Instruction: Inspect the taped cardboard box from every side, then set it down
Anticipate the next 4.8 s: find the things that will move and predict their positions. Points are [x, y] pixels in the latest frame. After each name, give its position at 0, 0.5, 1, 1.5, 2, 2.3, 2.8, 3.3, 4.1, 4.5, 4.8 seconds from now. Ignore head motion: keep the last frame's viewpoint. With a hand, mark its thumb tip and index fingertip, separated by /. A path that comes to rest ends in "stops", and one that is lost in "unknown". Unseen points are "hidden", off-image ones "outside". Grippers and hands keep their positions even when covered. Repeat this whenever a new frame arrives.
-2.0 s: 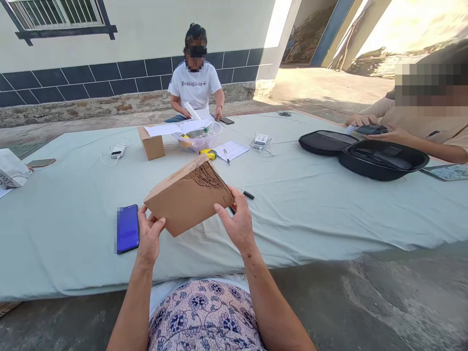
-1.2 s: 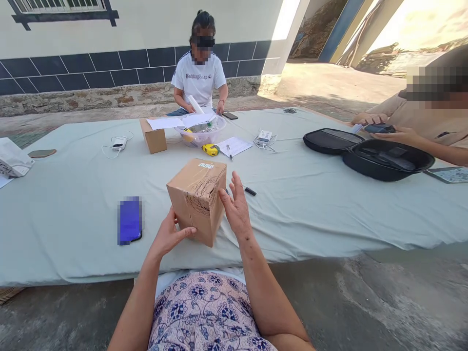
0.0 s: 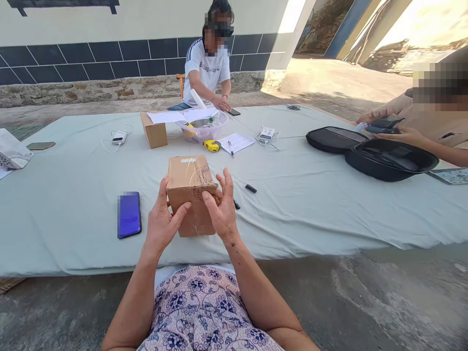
taped cardboard box with scribbles: [192, 194] [192, 194] [193, 194] [189, 184] [192, 183] stops
black marker pen: [237, 205] [237, 205] [237, 205] [232, 195] [229, 189] [233, 190] [211, 209] [225, 210] [245, 203] [231, 194] [230, 194]
left hand: [188, 202]/[166, 176] [188, 202]/[168, 176] [188, 202]/[168, 175] [185, 197]/[166, 173] [185, 196]/[168, 174] [185, 196]/[168, 174] [184, 194]/[167, 172] [184, 193]/[167, 172] [184, 192]/[166, 171] [181, 198]/[162, 176] [121, 205]/[110, 202]
right hand: [202, 192]/[223, 168] [199, 192]/[222, 167] [198, 189]/[221, 165] [223, 180]/[219, 174] [233, 195]/[230, 189] [233, 202]/[227, 189] [215, 213]/[204, 208] [225, 212]/[215, 210] [246, 200]/[237, 201] [228, 199]/[228, 193] [227, 200]/[228, 193]

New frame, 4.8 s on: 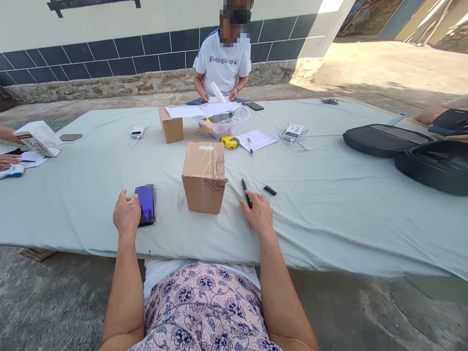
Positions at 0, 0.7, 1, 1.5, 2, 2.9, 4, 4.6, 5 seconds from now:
taped cardboard box with scribbles: [204, 176] [208, 170] [210, 168] stops
smartphone with purple screen: [146, 205] [148, 199] [154, 201] [189, 196] [219, 194] [217, 193] [165, 189] [148, 197] [147, 201]
left hand: [137, 196]/[127, 192] [158, 206]/[137, 203] [161, 205]/[141, 199] [202, 207]/[173, 185] [189, 201]/[201, 183] [206, 206]/[200, 184] [175, 199]/[154, 186] [155, 204]/[139, 196] [191, 188]/[167, 165]
right hand: [243, 200]/[244, 192] [205, 199]/[229, 181] [211, 198]/[234, 182] [221, 212]/[208, 192] [218, 227]/[216, 192] [210, 231]/[216, 190] [208, 227]/[204, 203] [219, 217]/[215, 204] [224, 201]/[230, 188]

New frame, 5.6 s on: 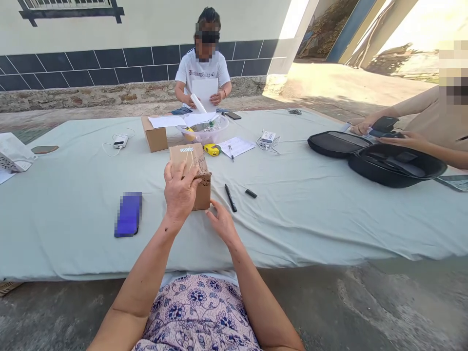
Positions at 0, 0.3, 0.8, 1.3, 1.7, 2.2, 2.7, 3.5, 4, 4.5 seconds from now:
taped cardboard box with scribbles: [192, 176] [183, 182] [203, 196] [193, 200] [190, 204] [194, 208] [194, 207] [184, 206] [177, 205] [179, 211]
left hand: [195, 177]/[197, 168] [172, 182]/[169, 172] [173, 194]/[167, 182] [167, 193]/[158, 186] [162, 191]/[162, 188] stops
right hand: [206, 211]/[205, 200] [210, 208]/[211, 196] [211, 201]/[240, 180] [221, 198]/[236, 177] [224, 203]/[225, 189] [209, 208]/[241, 177] [209, 204]/[238, 174] [212, 207]/[211, 190] [201, 252]/[220, 180] [210, 223]/[214, 193]

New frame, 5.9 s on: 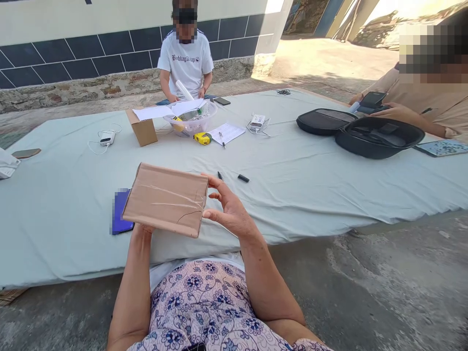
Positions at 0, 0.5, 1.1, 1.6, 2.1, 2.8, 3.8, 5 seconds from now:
taped cardboard box with scribbles: [166, 200] [176, 213] [191, 206] [189, 213] [192, 208] [198, 195] [183, 179] [179, 203]
right hand: [200, 213]/[199, 176] [216, 187]/[204, 186] [223, 177]/[212, 179] [220, 179]/[209, 182] [225, 176]/[211, 180] [233, 171]/[221, 175] [219, 177]/[214, 159] [198, 188]/[198, 169]

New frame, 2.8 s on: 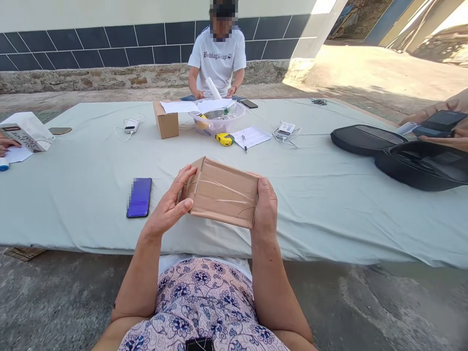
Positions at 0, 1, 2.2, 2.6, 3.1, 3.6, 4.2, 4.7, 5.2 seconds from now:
taped cardboard box with scribbles: [221, 193] [208, 174] [200, 198] [183, 189] [191, 180] [190, 173] [202, 181] [206, 187] [204, 191]
left hand: [192, 197]/[196, 169] [195, 185]/[185, 164] [190, 180]/[175, 165] [152, 171]/[143, 171] [172, 176]/[170, 168] [171, 179]/[166, 166] [179, 179]/[180, 173] [177, 181]/[193, 170] unknown
right hand: [262, 175]/[246, 177] [246, 179]/[241, 160] [221, 186]/[223, 167] [210, 197]/[211, 179] [215, 192]/[215, 175] [205, 206]/[212, 174] [210, 196]/[211, 184] [215, 195]/[214, 188] [223, 192]/[220, 189]

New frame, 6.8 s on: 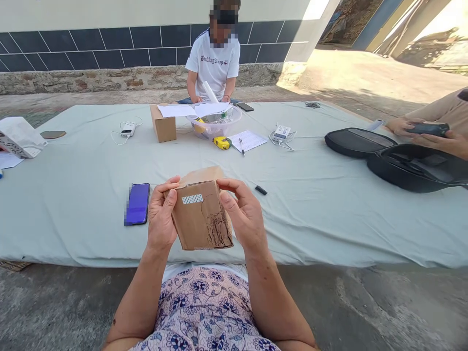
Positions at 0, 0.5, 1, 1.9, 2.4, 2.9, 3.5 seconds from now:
taped cardboard box with scribbles: [202, 210] [193, 203] [199, 195] [214, 184] [210, 189] [209, 192] [198, 197]
left hand: [174, 189]/[174, 189] [159, 184]/[158, 186] [154, 181]/[153, 187] [197, 199]/[168, 168] unknown
right hand: [219, 192]/[216, 184] [210, 205]/[207, 194] [249, 190]/[252, 178] [256, 191]/[244, 190] [246, 193]/[238, 194] [252, 195]/[242, 188] [231, 223]/[241, 187]

